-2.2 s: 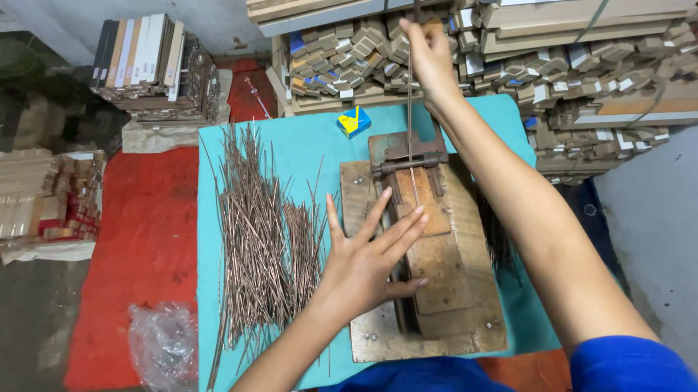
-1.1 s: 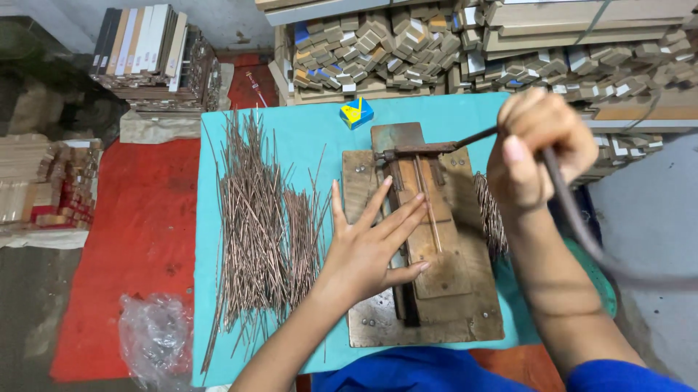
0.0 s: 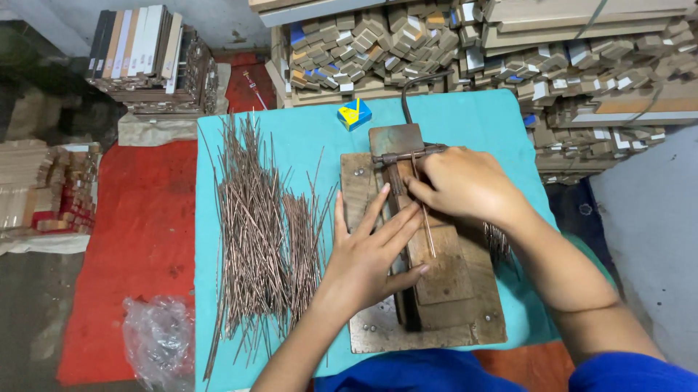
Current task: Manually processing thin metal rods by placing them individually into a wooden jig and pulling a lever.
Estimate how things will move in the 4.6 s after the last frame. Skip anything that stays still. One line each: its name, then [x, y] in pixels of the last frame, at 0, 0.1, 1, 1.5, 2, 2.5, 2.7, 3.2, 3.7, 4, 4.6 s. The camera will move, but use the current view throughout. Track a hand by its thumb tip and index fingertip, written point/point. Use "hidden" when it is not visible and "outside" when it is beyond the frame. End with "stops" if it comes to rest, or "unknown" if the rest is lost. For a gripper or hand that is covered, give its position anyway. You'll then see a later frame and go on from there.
thin copper-colored rods: [424, 209] [438, 201] [513, 202] hidden hidden hidden hidden hidden hidden hidden hidden
thin copper-colored rods: hidden hidden hidden hidden [321, 222] [347, 219] [341, 236] [347, 229] [382, 180] [451, 107] [448, 125]
left hand: [428, 267]/[423, 212] [416, 260]/[409, 205] [296, 255]/[298, 228] [303, 239]/[299, 233] [322, 232]/[327, 224] [343, 234]/[340, 235] [356, 257]/[346, 255] [337, 266]/[336, 283] [376, 213]/[389, 220] [433, 165]/[443, 159] [432, 175]/[436, 164]
right hand: [410, 178]/[439, 184] [414, 165]/[439, 182] [504, 181]/[523, 203] [378, 274]/[371, 261] [364, 275]/[360, 284] [357, 275]/[352, 278] [366, 271]/[370, 263] [405, 221]/[406, 214] [386, 162]/[373, 149] [443, 106]/[430, 107] [444, 135]/[434, 123]

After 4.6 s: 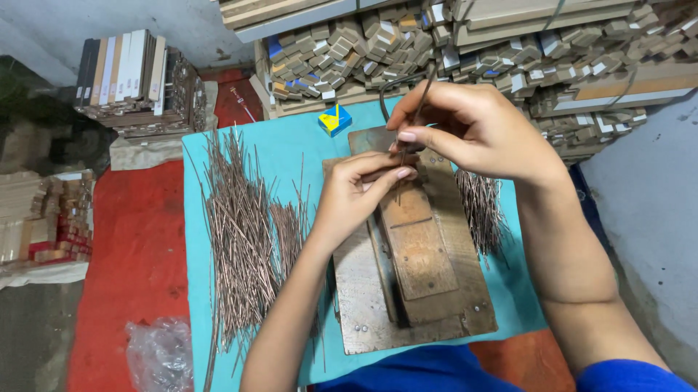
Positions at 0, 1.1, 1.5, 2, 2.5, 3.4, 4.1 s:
thin copper-colored rods: [412, 125] [413, 117] [413, 108] [404, 51] [383, 92] [378, 146] [404, 203]
left hand: [405, 174]/[409, 163] [407, 171]/[412, 156] [405, 176]/[404, 147] [359, 190]/[372, 168] [375, 201]/[385, 175] [393, 234]/[402, 198] [400, 248]/[401, 198]
right hand: [405, 135]/[396, 125] [405, 124]/[410, 125] [404, 119]/[408, 119] [403, 46]/[407, 46] [383, 94]/[382, 94] [376, 132]/[376, 132] [383, 108]/[398, 112]

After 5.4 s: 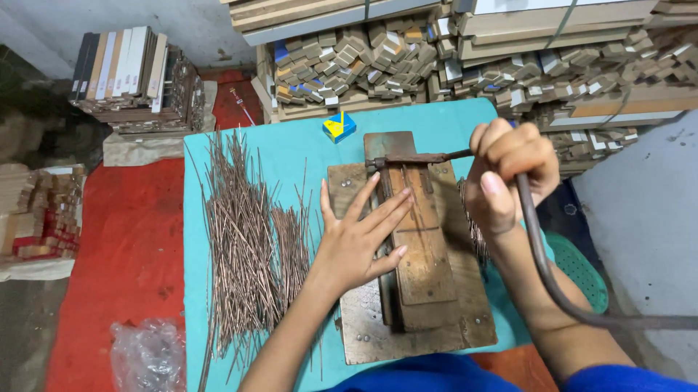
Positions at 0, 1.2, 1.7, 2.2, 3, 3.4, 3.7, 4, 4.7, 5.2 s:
bent metal jig lever: [522, 180] [442, 53] [395, 104] stops
thin copper-colored rods: [416, 207] [416, 207] [416, 207] [413, 216] [461, 115] [483, 198] hidden hidden hidden hidden
left hand: [404, 249]/[413, 199] [405, 244]/[410, 201] [405, 248]/[409, 203] [404, 248]/[407, 206] [404, 253]/[403, 201] [287, 235]/[262, 206] [306, 262]/[282, 231] [300, 252]/[282, 234] [291, 260]/[285, 260] [272, 242]/[268, 238]
right hand: [486, 183]/[504, 180] [429, 19]/[440, 1] [405, 120]/[406, 130] [397, 181]/[417, 190] [464, 86]/[484, 117] [485, 188]/[496, 205] [476, 199]/[486, 206] [487, 201]/[497, 195] [480, 206]/[481, 198] [476, 198]/[475, 190]

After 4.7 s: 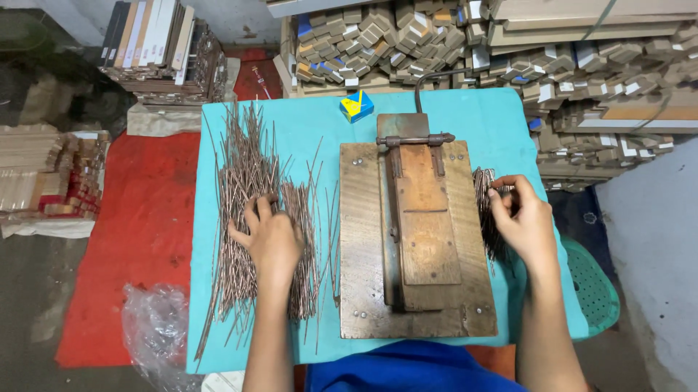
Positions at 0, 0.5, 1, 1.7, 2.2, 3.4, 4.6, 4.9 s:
thin copper-colored rods: hidden hidden [275, 179] [291, 157] [330, 157] [287, 167] [428, 128] [477, 119]
left hand: [297, 234]/[291, 234] [280, 213]/[276, 210] [277, 190]/[285, 184] [295, 167]/[310, 161] [333, 160]/[348, 152] [284, 173]/[286, 167] [431, 142]/[455, 122] [471, 150]/[490, 125]
right hand: [494, 197]/[496, 189] [491, 187]/[491, 179] [477, 173]/[475, 162] [426, 186]/[416, 179] [403, 203]/[394, 195] [393, 213]/[384, 202] [407, 223]/[407, 208] [436, 208]/[440, 198]

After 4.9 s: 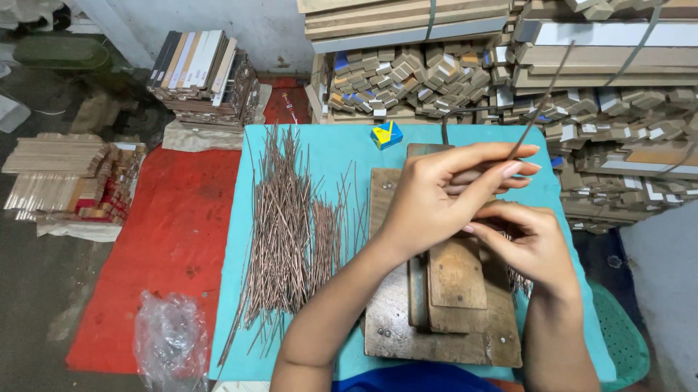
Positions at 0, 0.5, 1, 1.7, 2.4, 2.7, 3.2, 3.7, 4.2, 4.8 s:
thin copper-colored rods: [518, 147] [513, 147] [500, 140] [475, 139] [460, 131] [458, 131] [452, 131] [447, 130] [445, 125] [448, 122]
left hand: [512, 174]/[529, 153] [510, 171]/[524, 154] [499, 162]/[512, 145] [477, 168]/[482, 151] [475, 146]/[474, 130] [470, 145]/[470, 131] [462, 121]/[461, 112] [456, 114]/[454, 109] [441, 85]/[440, 81] [438, 74]/[437, 76]
right hand: [467, 230]/[471, 220] [469, 227]/[472, 216] [459, 222]/[456, 216] [460, 219]/[457, 208] [456, 205]/[450, 198] [452, 206]/[448, 200] [451, 200]/[445, 196] [448, 198]/[444, 188] [448, 197]/[444, 187] [468, 176]/[460, 171]

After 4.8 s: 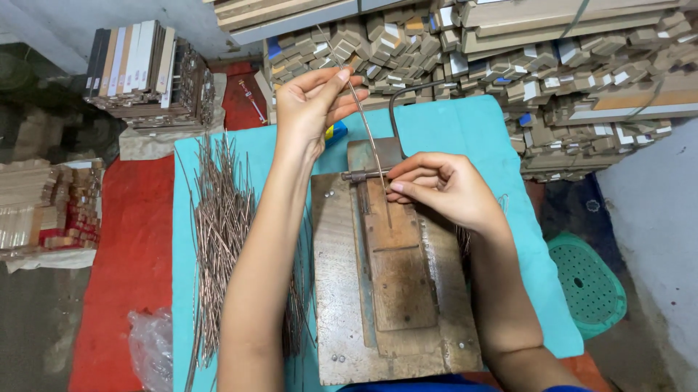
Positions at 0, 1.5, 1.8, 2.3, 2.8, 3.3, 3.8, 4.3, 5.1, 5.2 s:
thin copper-colored rods: [368, 126] [351, 87] [353, 83] [359, 80] [364, 81] [367, 95] [374, 122] [375, 148] [370, 152] [369, 154]
left hand: [347, 72]/[350, 72] [335, 34]/[335, 37] [338, 32]/[341, 34] [347, 25]/[351, 30] [361, 32]/[362, 34] [362, 44]/[363, 48] [375, 79]/[375, 75] [379, 101]/[375, 97] [369, 107]/[366, 104] [369, 108]/[364, 105]
right hand: [395, 187]/[389, 180] [426, 162]/[417, 157] [426, 163]/[417, 158] [428, 164]/[419, 159] [429, 163]/[419, 158] [426, 165]/[418, 158] [424, 166]/[416, 154] [409, 209]/[392, 204] [390, 114]/[408, 117] [374, 122]/[403, 120]

